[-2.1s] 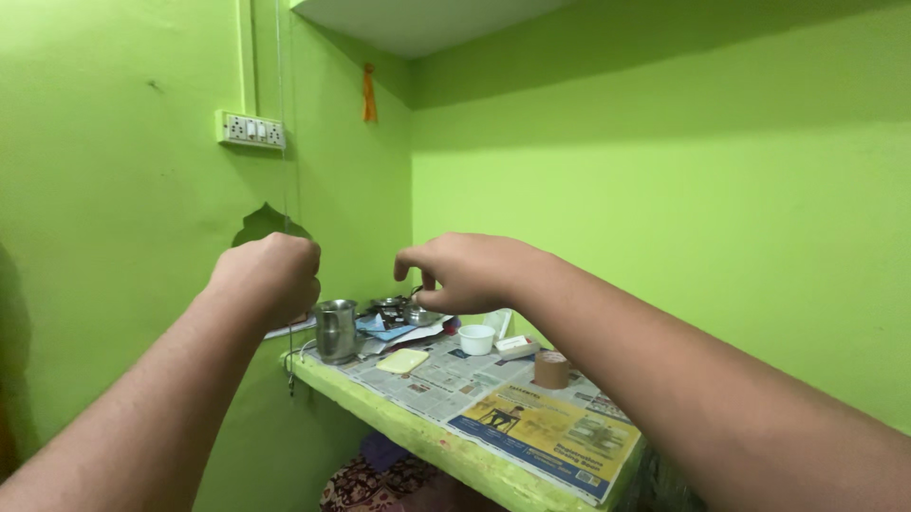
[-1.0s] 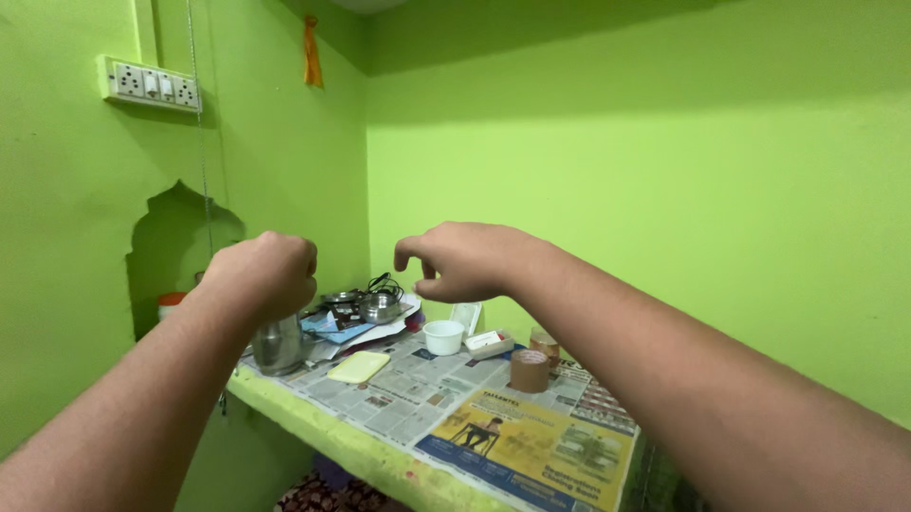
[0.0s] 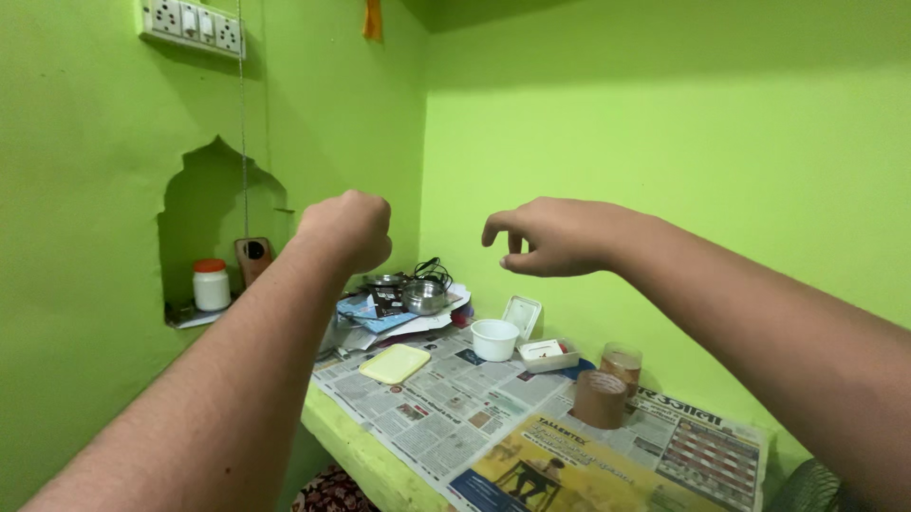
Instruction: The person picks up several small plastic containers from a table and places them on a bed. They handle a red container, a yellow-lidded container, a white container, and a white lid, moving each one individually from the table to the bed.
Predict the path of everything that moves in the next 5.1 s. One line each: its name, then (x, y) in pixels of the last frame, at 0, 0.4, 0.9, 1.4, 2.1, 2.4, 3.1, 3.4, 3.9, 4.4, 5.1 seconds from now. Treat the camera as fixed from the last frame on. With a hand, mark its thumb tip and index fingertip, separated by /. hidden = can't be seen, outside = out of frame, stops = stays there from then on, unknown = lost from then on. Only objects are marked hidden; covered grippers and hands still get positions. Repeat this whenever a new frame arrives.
pale yellow rectangular lid: (394, 364) (394, 364) (394, 364) (394, 364) (394, 364) (408, 380) (423, 380) (406, 373) (289, 385) outside outside
left hand: (368, 239)/(369, 240) (364, 258)/(370, 254) (356, 294)/(364, 289) (357, 344)/(360, 334) (383, 405)/(368, 383) (388, 406)/(372, 389) (406, 395)/(403, 398) (388, 386)/(385, 392) (264, 397)/(248, 400) outside unknown
right hand: (511, 262)/(493, 244) (469, 280)/(458, 262) (449, 314)/(443, 297) (456, 363)/(455, 349) (430, 387)/(433, 391) (427, 393)/(427, 401) (438, 401)/(440, 400) (424, 393)/(424, 387) (319, 393)/(323, 383) outside/(2, 475) outside

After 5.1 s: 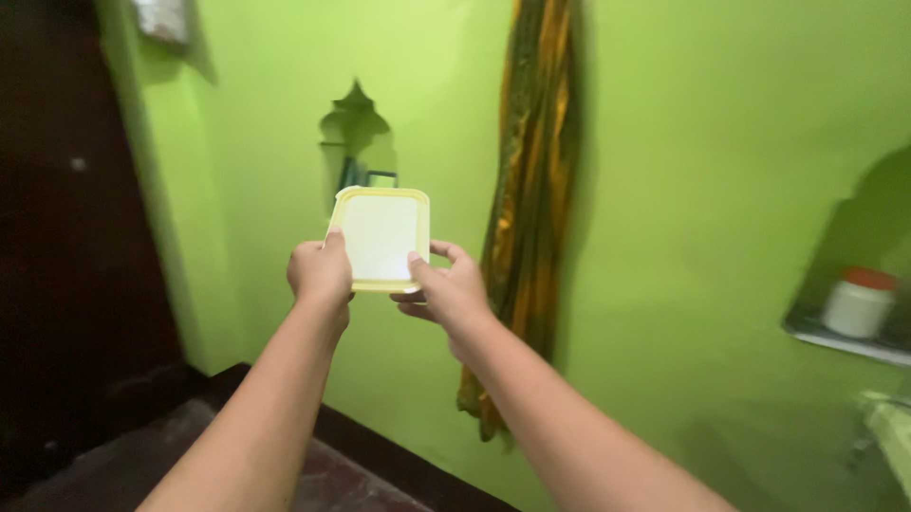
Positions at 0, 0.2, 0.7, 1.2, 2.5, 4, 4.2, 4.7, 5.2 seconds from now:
pale yellow rectangular lid: (380, 239) (350, 238) (176, 289) outside hidden hidden hidden hidden hidden
left hand: (334, 230)/(348, 253) (299, 230)/(317, 252) (102, 287)/(126, 303) outside unknown
right hand: (411, 256)/(423, 248) (386, 252)/(394, 245) (226, 297)/(236, 289) (15, 347)/(42, 335) unknown

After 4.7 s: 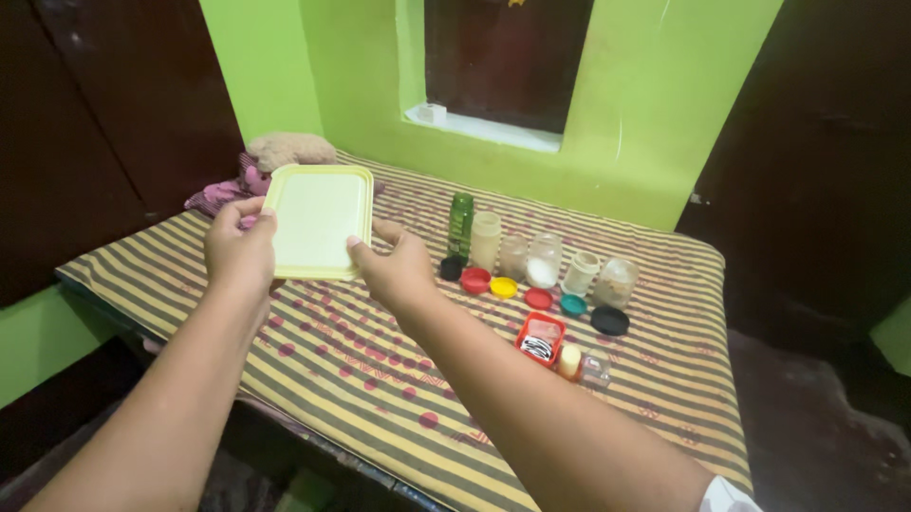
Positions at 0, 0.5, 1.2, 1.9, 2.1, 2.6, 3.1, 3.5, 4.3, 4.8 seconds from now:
pale yellow rectangular lid: (319, 220) (337, 206) (419, 177) (515, 166) (524, 174) (540, 209) (540, 237) (536, 259) (510, 325) (494, 333)
left hand: (272, 209)/(273, 202) (301, 194)/(300, 188) (392, 164)/(389, 159) (493, 150)/(495, 149) (503, 155)/(506, 153) (519, 192)/(522, 189) (522, 219)/(524, 220) (523, 241)/(523, 243) (493, 315)/(500, 309) (480, 319)/(485, 313)
right hand: (352, 242)/(368, 223) (364, 214)/(375, 199) (446, 187)/(451, 175) (525, 170)/(538, 160) (532, 182)/(547, 175) (549, 215)/(556, 211) (547, 243)/(553, 241) (545, 264)/(549, 260) (514, 332)/(524, 333) (501, 339)/(503, 345)

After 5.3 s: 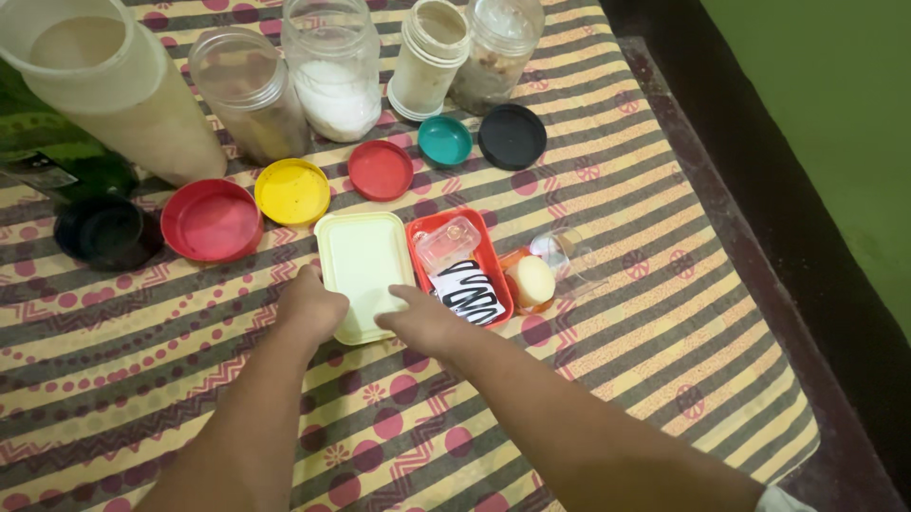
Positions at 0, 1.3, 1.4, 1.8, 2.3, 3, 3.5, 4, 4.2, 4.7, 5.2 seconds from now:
pale yellow rectangular lid: (366, 274) (373, 299) (373, 299) (373, 299) (373, 299) (373, 299) (373, 299) (373, 299) (373, 299) hidden hidden
left hand: (337, 301)/(325, 279) (293, 283)/(292, 257) (263, 257)/(269, 228) (68, 142)/(67, 30) unknown
right hand: (377, 322)/(392, 292) (428, 273)/(424, 247) (440, 254)/(429, 225) (558, 148)/(512, 95) unknown

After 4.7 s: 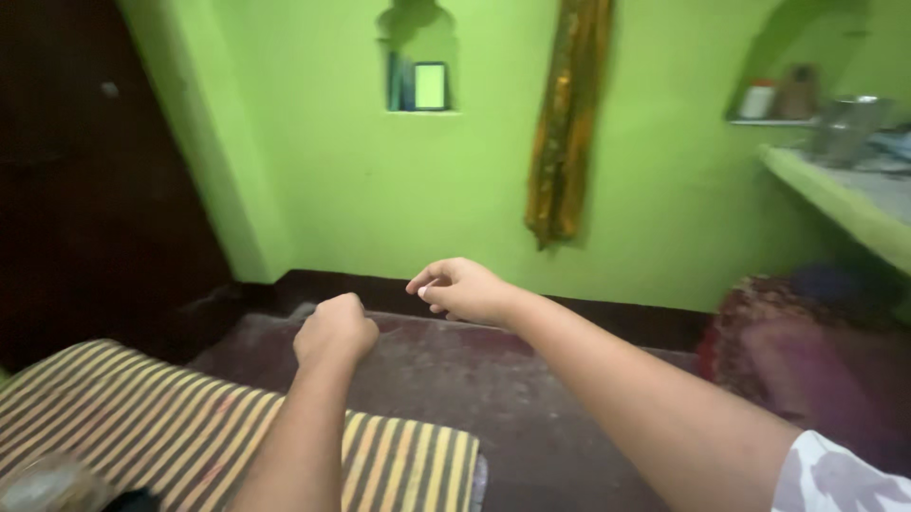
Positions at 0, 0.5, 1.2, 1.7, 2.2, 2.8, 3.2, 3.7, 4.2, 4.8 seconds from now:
left hand: (357, 326)/(357, 319) (493, 255)/(492, 250) (874, 60)/(864, 61) outside outside outside outside outside outside outside
right hand: (425, 293)/(413, 292) (594, 238)/(579, 236) outside outside outside outside outside outside outside outside

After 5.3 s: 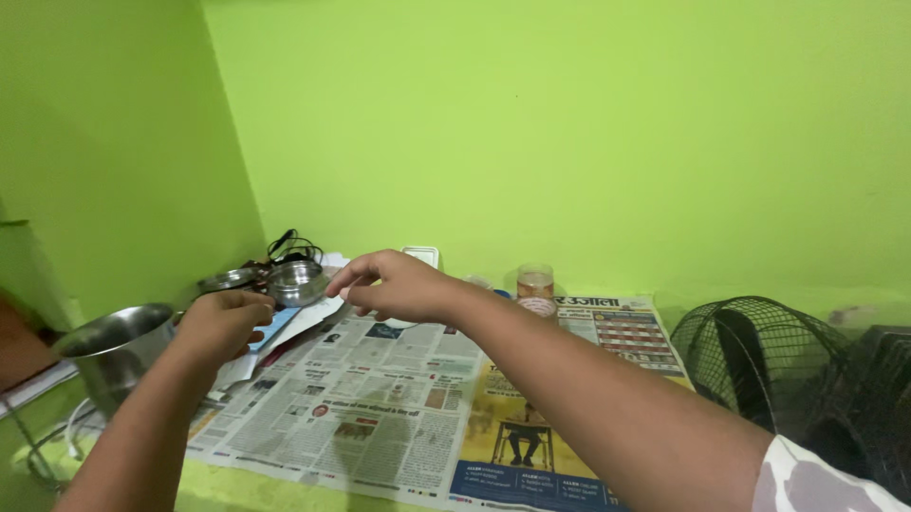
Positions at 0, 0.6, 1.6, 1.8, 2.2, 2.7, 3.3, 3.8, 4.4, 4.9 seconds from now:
left hand: (268, 310)/(273, 306) (314, 268)/(317, 267) (403, 243)/(404, 240) (410, 241)/(410, 239) (408, 278)/(407, 274) (420, 322)/(412, 301) (427, 320)/(405, 286) (429, 321)/(405, 286) (417, 307)/(401, 286) (444, 299)/(441, 304)
right hand: (344, 294)/(330, 296) (401, 250)/(389, 253) (520, 229)/(512, 233) (524, 230)/(516, 233) (508, 281)/(502, 279) (489, 326)/(488, 303) (476, 334)/(479, 303) (471, 320)/(482, 317) (470, 336)/(483, 338) (467, 319)/(482, 322)

